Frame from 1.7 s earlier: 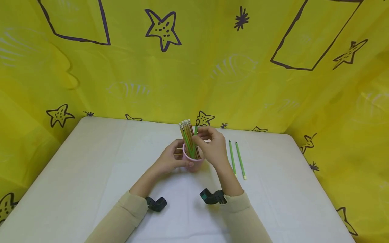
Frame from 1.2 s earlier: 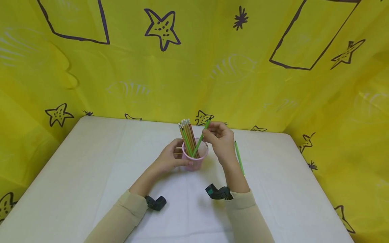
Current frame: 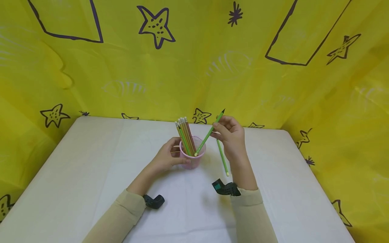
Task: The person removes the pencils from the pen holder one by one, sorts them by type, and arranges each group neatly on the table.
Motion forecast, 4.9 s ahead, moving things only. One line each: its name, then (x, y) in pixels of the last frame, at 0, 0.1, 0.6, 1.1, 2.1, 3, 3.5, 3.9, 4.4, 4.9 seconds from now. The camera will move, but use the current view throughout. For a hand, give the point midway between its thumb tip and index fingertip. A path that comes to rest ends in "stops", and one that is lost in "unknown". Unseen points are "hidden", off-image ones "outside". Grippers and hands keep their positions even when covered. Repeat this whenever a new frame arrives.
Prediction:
green pencil: (210, 132) (211, 133) (219, 132) (237, 134) (250, 146) (247, 153) (245, 157) stops
right hand: (218, 122) (220, 122) (229, 121) (246, 123) (256, 134) (250, 140) (246, 144) (245, 144) (219, 135) (191, 136)

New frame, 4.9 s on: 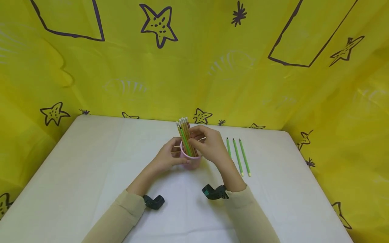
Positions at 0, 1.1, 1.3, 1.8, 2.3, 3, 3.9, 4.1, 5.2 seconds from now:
green pencil: (185, 140) (184, 136) (184, 136) (186, 137) (194, 140) (218, 130) (224, 142) (223, 144) (221, 154)
right hand: (193, 137) (186, 135) (186, 136) (187, 136) (194, 133) (225, 118) (228, 126) (227, 128) (221, 141)

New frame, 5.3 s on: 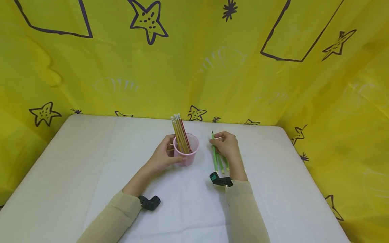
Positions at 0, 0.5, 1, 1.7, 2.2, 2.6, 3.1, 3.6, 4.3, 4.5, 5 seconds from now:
left hand: (185, 147) (186, 148) (185, 148) (186, 148) (185, 148) (185, 148) (183, 147) (170, 131) (175, 126) (178, 128) (176, 130)
right hand: (215, 139) (218, 140) (218, 141) (217, 140) (213, 135) (204, 136) (193, 147) (191, 149) stops

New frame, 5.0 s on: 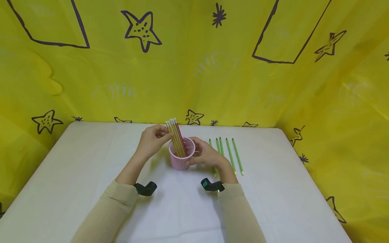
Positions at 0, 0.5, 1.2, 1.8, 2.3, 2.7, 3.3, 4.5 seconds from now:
gold pencil: (172, 138) (169, 134) (135, 139) (131, 148) (126, 150) (121, 155) (120, 160) (129, 161)
left hand: (173, 134) (168, 126) (135, 122) (138, 130) (132, 133) (126, 141) (127, 148) (153, 133)

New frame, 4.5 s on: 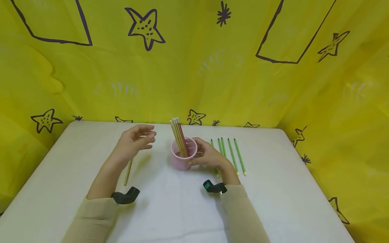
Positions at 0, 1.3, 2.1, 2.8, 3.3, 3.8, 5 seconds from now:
gold pencil: hidden (177, 137) (158, 126) (135, 128) (124, 137) (121, 145) (122, 155)
left hand: (155, 132) (174, 130) (153, 116) (131, 120) (120, 126) (117, 134) (124, 144)

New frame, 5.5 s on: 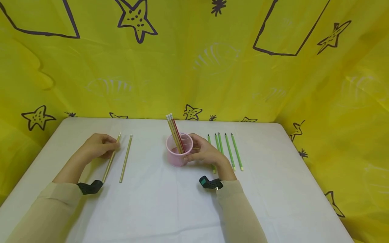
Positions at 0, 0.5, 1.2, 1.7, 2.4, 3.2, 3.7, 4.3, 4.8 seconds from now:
gold pencil: (112, 158) (114, 158) (119, 155) (119, 155) (119, 155) (119, 155) (119, 155) (119, 155) hidden
gold pencil: hidden hidden hidden hidden (173, 134) (174, 134) (173, 134) (168, 132) (163, 129)
left hand: (121, 146) (121, 147) (121, 145) (135, 134) (166, 127) (174, 129) (174, 130) (170, 128) (163, 121)

